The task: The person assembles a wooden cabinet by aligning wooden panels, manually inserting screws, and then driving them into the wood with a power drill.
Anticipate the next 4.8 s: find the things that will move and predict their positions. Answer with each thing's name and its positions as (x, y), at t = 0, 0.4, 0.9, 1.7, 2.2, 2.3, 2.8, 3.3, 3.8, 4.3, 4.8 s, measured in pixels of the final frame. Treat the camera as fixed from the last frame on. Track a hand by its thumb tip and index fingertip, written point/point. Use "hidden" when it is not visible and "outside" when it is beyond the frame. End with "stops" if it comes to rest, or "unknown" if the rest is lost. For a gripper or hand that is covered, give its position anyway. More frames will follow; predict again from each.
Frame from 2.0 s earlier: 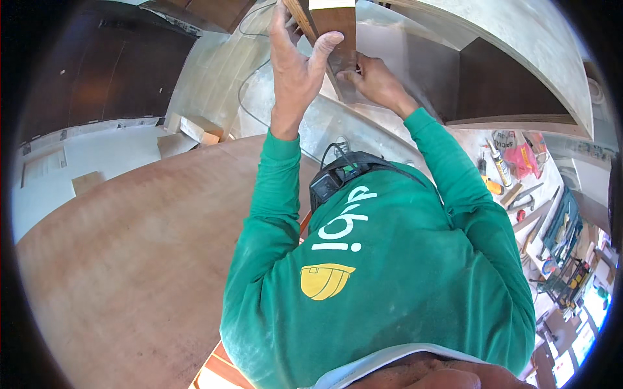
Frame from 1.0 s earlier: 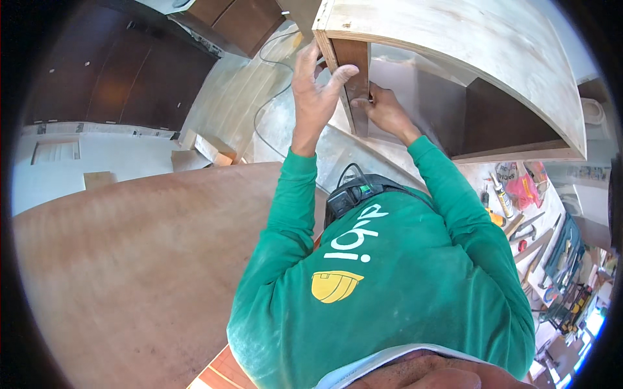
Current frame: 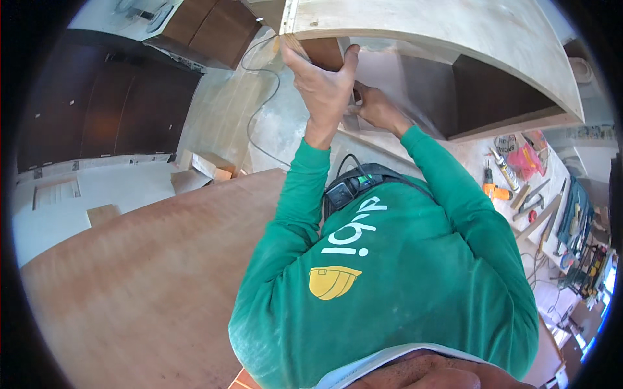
narrow brown plywood strip: (329, 58) (333, 60) (335, 61) (308, 59) (334, 70) (334, 70) (336, 76) (346, 86) (338, 82) (357, 86) (337, 55)
left hand: (362, 54)/(284, 34) (365, 57)/(287, 33) (361, 53)/(282, 27) (352, 50)/(268, 34) (355, 89)/(297, 51) (345, 88)/(297, 43) (330, 55)/(326, 11) (342, 70)/(343, 25) (359, 70)/(329, 9) (365, 62)/(298, 9) (371, 52)/(294, 13)
right hand: (350, 109)/(351, 93) (372, 133)/(372, 115) (361, 134)/(357, 123) (354, 130)/(352, 120) (410, 155)/(415, 140) (413, 153)/(417, 140) (339, 51)/(344, 39) (339, 34)/(332, 25) (342, 82)/(342, 65) (360, 71)/(361, 59) (349, 77)/(346, 61)

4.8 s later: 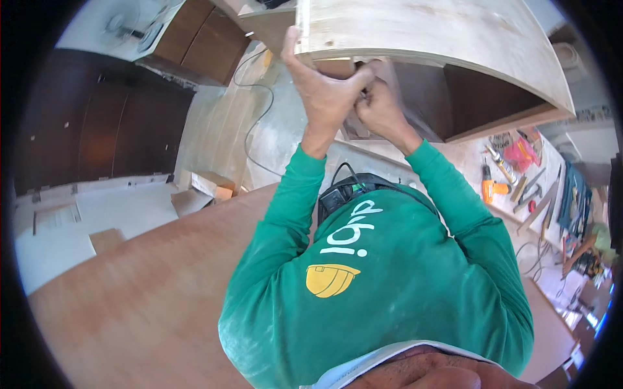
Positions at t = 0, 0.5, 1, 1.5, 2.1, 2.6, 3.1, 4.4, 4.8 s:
narrow brown plywood strip: (341, 72) (336, 72) (355, 87) (339, 89) (348, 80) (348, 76) (344, 75) (349, 107) (349, 107)
left hand: (372, 67)/(297, 31) (364, 65)/(286, 31) (378, 58)/(292, 34) (356, 68)/(284, 39) (364, 68)/(287, 34) (362, 68)/(307, 30) (365, 64)/(300, 30) (454, 207)/(457, 189) (491, 236)/(499, 224)
right hand: (350, 92)/(346, 76) (414, 112)/(407, 114) (372, 118)/(367, 118) (348, 141)/(350, 133) (360, 141)/(364, 116) (349, 104)/(351, 88) (349, 110)/(355, 83) (439, 193)/(448, 165) (461, 215)/(470, 199)

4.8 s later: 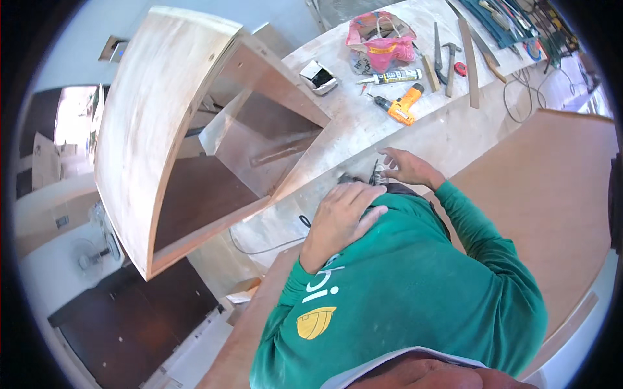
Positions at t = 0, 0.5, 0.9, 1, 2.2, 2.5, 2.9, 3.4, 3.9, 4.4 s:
orange cordless drill: (400, 108) (400, 108) (400, 108) (400, 108) (468, 126) (465, 114) (445, 103) (375, 164) (293, 238) (231, 258)
small black screw: hidden hidden hidden hidden hidden hidden (356, 100) (308, 196) (263, 292) (251, 315)
left hand: (383, 209)/(381, 190) (362, 162)/(360, 140) (365, 164)/(353, 145) (374, 162)/(358, 145) (316, 85)/(312, 86) (313, 76)/(314, 80) (345, 97)/(346, 97) (294, 203)/(292, 200) (257, 299)/(255, 294) (250, 323)/(249, 321)
right hand: (386, 175)/(382, 151) (387, 168)/(387, 155) (421, 139)/(418, 121) (417, 127)/(411, 112) (466, 148)/(469, 137) (463, 134)/(465, 126) (446, 119)/(438, 108) (375, 172)/(365, 169) (308, 240)/(294, 237) (249, 262)/(247, 259)

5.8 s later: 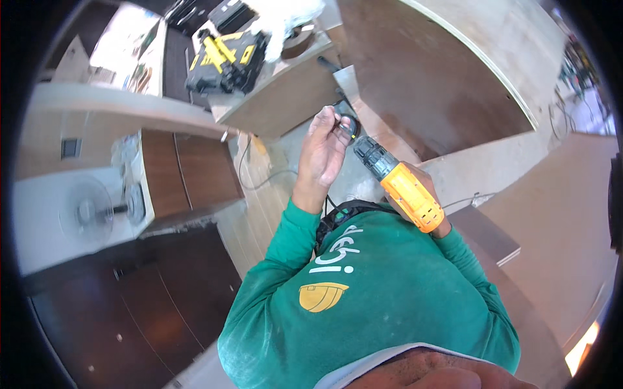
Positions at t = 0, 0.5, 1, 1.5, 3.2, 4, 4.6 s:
orange cordless drill: (404, 189) (407, 211) (398, 224) (416, 204) (406, 187) (404, 180) (402, 176)
small black screw: (342, 125) (402, 96) (470, 156) (483, 139) (487, 136) (488, 132) (488, 129)
left hand: (323, 111)/(333, 110) (394, 95)/(405, 92) (470, 152)/(473, 158) (484, 133)/(486, 141) (502, 127)/(503, 100) (501, 110)/(492, 98) (500, 123)/(500, 102)
right hand: (387, 193)/(390, 179) (408, 192)/(415, 180) (397, 214)/(412, 217) (419, 204)/(434, 201) (412, 188)/(428, 189) (410, 182)/(428, 184) (408, 177)/(425, 180)

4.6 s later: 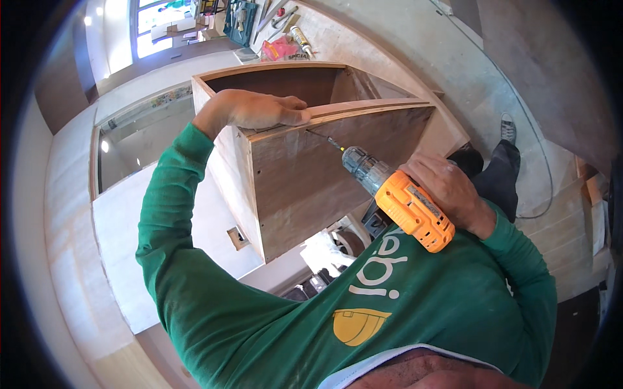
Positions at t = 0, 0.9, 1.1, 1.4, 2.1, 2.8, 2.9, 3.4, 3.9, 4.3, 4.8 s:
left hand: (306, 116)/(300, 105) (291, 156)/(303, 110) (285, 157)/(299, 112) (285, 153)/(305, 109) (287, 152)/(301, 111) (286, 155)/(296, 113) (287, 155)/(298, 115) (285, 152)/(295, 112) stops
right hand: (407, 191)/(405, 172) (404, 194)/(403, 178) (403, 198)/(401, 181) (401, 198)/(399, 181) (401, 197)/(400, 179) (398, 201)/(400, 182) (396, 204)/(398, 183) (389, 210)/(389, 187) (386, 214)/(388, 190) stops

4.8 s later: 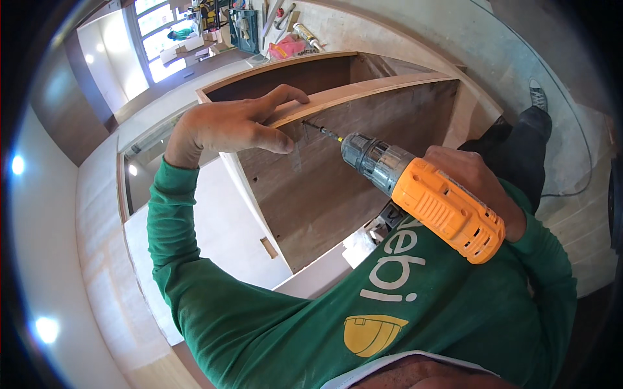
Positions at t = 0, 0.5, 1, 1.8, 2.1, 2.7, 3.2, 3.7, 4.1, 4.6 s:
orange cordless drill: (432, 198) (434, 194) (433, 198) (429, 199) (428, 202) (427, 203) (444, 190) (438, 176) (430, 190) (434, 190)
left hand: (290, 145)/(301, 103) (288, 144)/(299, 100) (294, 149)/(302, 103) (293, 147)/(301, 104) (300, 147)/(298, 109) (293, 109)/(298, 105) (294, 109)/(299, 101) (295, 104)/(302, 101) (299, 113)/(294, 109) (292, 104)/(291, 108)
right hand: (419, 213)/(419, 180) (420, 200)/(421, 178) (423, 199)/(424, 177) (422, 197)/(424, 178) (422, 199)/(424, 178) (423, 196)/(423, 175) (432, 200)/(428, 174) (419, 199)/(419, 173) stops

